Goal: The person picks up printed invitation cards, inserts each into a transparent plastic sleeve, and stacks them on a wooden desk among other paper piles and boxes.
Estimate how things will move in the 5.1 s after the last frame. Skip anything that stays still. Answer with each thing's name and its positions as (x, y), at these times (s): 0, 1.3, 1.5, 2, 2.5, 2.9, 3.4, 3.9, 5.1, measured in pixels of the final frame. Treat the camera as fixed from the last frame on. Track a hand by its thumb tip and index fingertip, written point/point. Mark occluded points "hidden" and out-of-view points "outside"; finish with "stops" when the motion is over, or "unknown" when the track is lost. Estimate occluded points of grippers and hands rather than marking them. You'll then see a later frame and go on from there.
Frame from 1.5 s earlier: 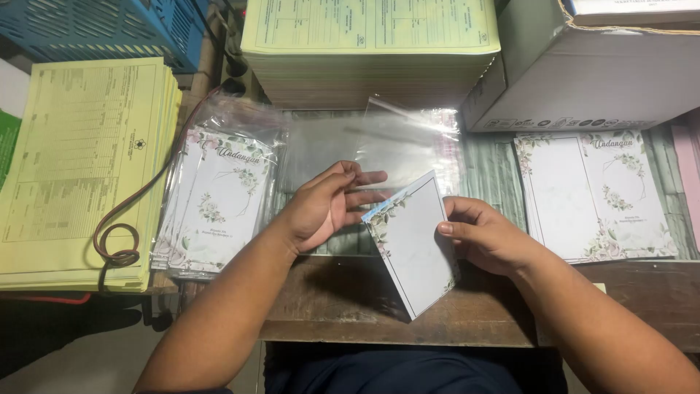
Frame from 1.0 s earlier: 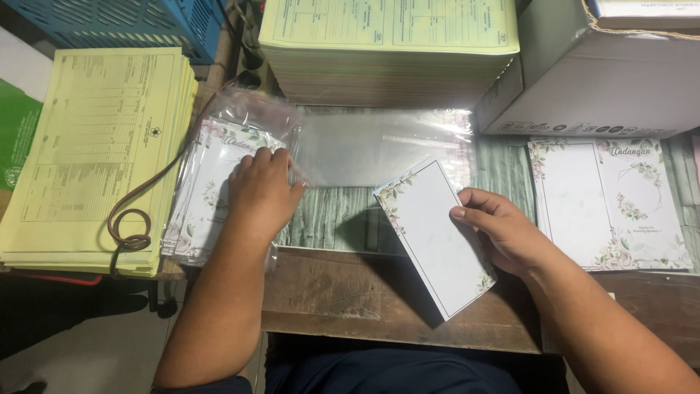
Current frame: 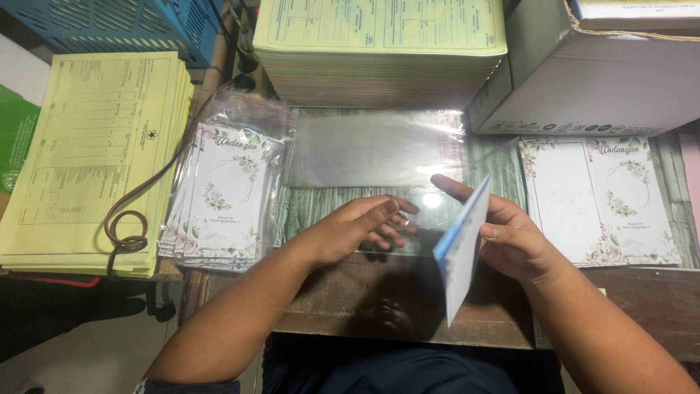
floral invitation card: (463, 247) (469, 260) (467, 193) (498, 152) (484, 152) (465, 167) (461, 171) (447, 190) (408, 236)
clear plastic sleeve: (388, 235) (378, 244) (382, 245) (375, 261) (376, 268) (371, 274) (367, 271) (367, 272) (378, 256)
left hand: (395, 200)/(411, 216) (387, 190)/(387, 172) (391, 197)/(392, 176) (401, 225)/(402, 189) (399, 213)/(399, 190) (396, 213)/(399, 192) (391, 212)/(394, 188) (394, 218)/(397, 201) (393, 216)/(396, 203)
right hand: (479, 230)/(470, 228) (479, 233)/(481, 237) (498, 195)/(493, 176) (493, 185)/(497, 188) (494, 181)/(499, 161) (481, 194)/(483, 180) (472, 203)/(475, 188) (464, 222)/(466, 236) (471, 211)/(462, 190)

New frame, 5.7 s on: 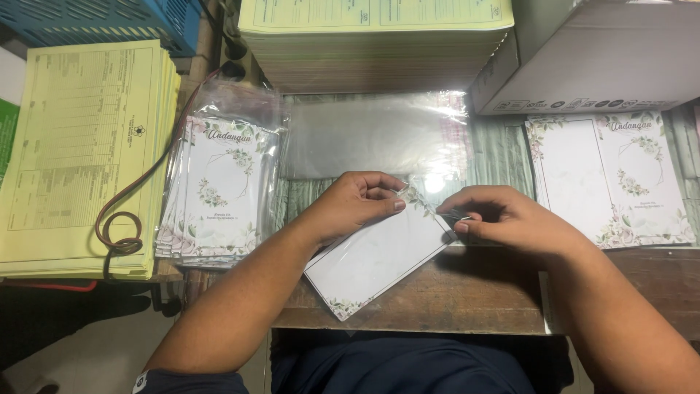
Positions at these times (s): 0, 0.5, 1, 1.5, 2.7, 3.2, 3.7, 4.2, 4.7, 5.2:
floral invitation card: (380, 252) (408, 210) (436, 177) (434, 181) (428, 196) (409, 184) (194, 109) (225, 179) (225, 187) (227, 190)
clear plastic sleeve: (385, 244) (409, 193) (437, 158) (436, 158) (429, 174) (412, 169) (196, 94) (227, 168) (228, 171) (230, 175)
left hand: (402, 205)/(406, 191) (378, 160)/(378, 147) (395, 197)/(397, 177) (393, 203)/(392, 187) (388, 211)/(386, 197) (377, 189)/(368, 182) (243, 165)/(252, 161) (279, 194)/(254, 171) (266, 197)/(280, 148) (266, 187)/(295, 154)
right hand: (456, 226)/(438, 214) (451, 207)/(463, 136) (469, 179)/(475, 150) (458, 194)/(458, 159) (462, 195)/(462, 170) (457, 194)/(455, 171) (466, 184)/(457, 169) (462, 193)/(451, 179) stops

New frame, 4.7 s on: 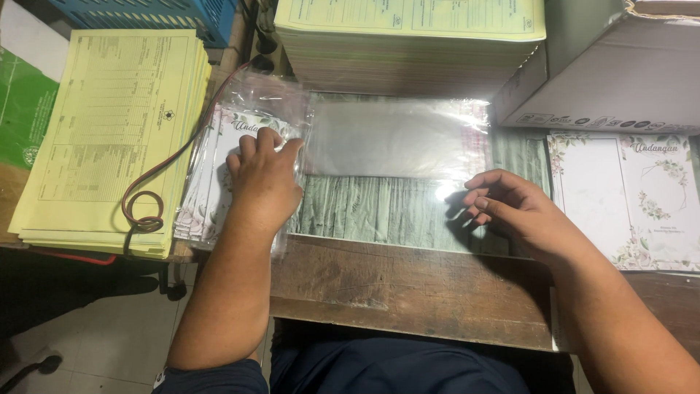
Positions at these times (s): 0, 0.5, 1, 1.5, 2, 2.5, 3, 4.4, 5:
floral invitation card: (627, 201) (627, 201) (627, 201) (633, 202) (645, 204) (651, 202) (642, 201) (447, 221) (446, 223)
left hand: (284, 189)/(301, 143) (285, 179)/(316, 150) (292, 169)/(309, 146) (384, 201)/(383, 193) (389, 199)/(393, 194) (390, 204)/(393, 196) (395, 211)/(394, 197) (394, 235)/(400, 202) (400, 235)/(405, 202)
right hand: (477, 202)/(466, 189) (477, 203)/(465, 189) (479, 199)/(471, 186) (545, 184)/(595, 154) (594, 187)/(602, 153) (611, 180)/(632, 150) (587, 178)/(604, 158) (494, 206)/(509, 178) (461, 240)/(435, 201)

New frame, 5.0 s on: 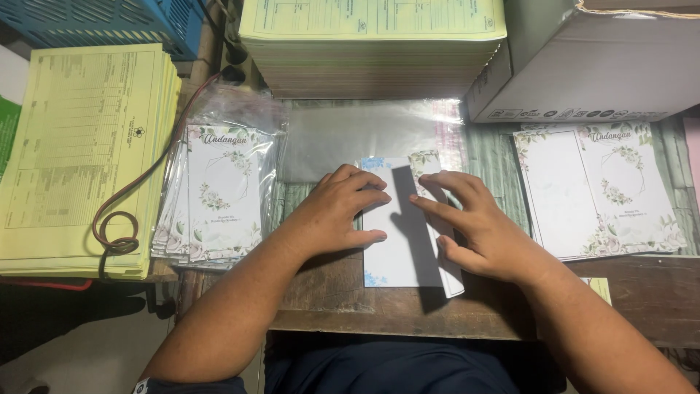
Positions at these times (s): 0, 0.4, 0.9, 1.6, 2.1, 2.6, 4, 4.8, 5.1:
floral invitation card: (421, 223) (413, 225) (407, 225) (397, 224) (398, 226) (392, 230) (393, 231) (396, 228) (400, 226)
left hand: (380, 237)/(383, 204) (382, 236)/(383, 187) (386, 248)/(387, 189) (382, 244)/(382, 177) (384, 260)/(383, 175) (383, 260)/(380, 174) (386, 262)/(380, 175) (385, 204)/(367, 156) (385, 204)/(374, 161)
right hand: (439, 238)/(412, 201) (408, 244)/(396, 209) (413, 240)/(395, 204) (392, 268)/(380, 210) (384, 264)/(385, 194) (399, 302)/(402, 221) (404, 266)/(416, 196) (432, 211)/(437, 197) (425, 219)/(432, 197)

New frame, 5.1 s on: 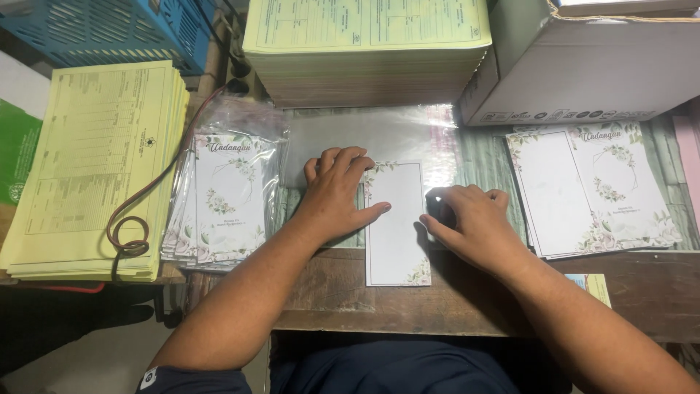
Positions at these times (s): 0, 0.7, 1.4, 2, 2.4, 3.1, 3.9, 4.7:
floral invitation card: (396, 224) (402, 220) (457, 285) (429, 243) (417, 251) (427, 274) (478, 139) (447, 159)
clear plastic sleeve: (371, 146) (371, 146) (371, 147) (376, 165) (395, 176) (368, 219) (366, 274) (358, 276)
left hand: (383, 206)/(372, 165) (386, 206)/(374, 154) (377, 192)/(378, 177) (329, 147)/(343, 147) (354, 167)/(363, 170) (362, 166)/(372, 168) (378, 213)/(389, 203) (381, 208)/(387, 201)
right hand: (422, 220)/(429, 199) (413, 226)/(415, 185) (438, 255)/(410, 258) (445, 212)/(442, 219) (427, 219)/(429, 230) (421, 238)/(421, 251) (483, 169)/(483, 150) (467, 178)/(489, 153)

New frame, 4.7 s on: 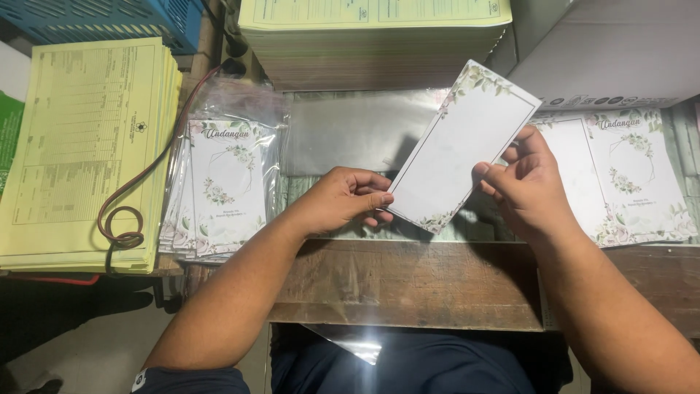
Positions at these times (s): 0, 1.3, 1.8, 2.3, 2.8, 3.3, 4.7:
floral invitation card: (460, 148) (400, 214) (406, 208) (390, 224) (387, 228) (381, 240) (405, 172)
clear plastic sleeve: (363, 268) (365, 242) (371, 232) (374, 237) (375, 238) (382, 238) (396, 158)
left hand: (389, 199)/(395, 191) (382, 178)/(385, 171) (382, 195)/(384, 178) (384, 199)/(389, 182) (387, 200)/(391, 182) (389, 199)/(394, 179) (338, 139)/(341, 134)
right hand: (480, 168)/(505, 142) (459, 196)/(459, 177) (472, 181)/(469, 167) (457, 197)/(452, 182) (451, 200)/(442, 184) (450, 212)/(436, 195) (454, 196)/(452, 159)

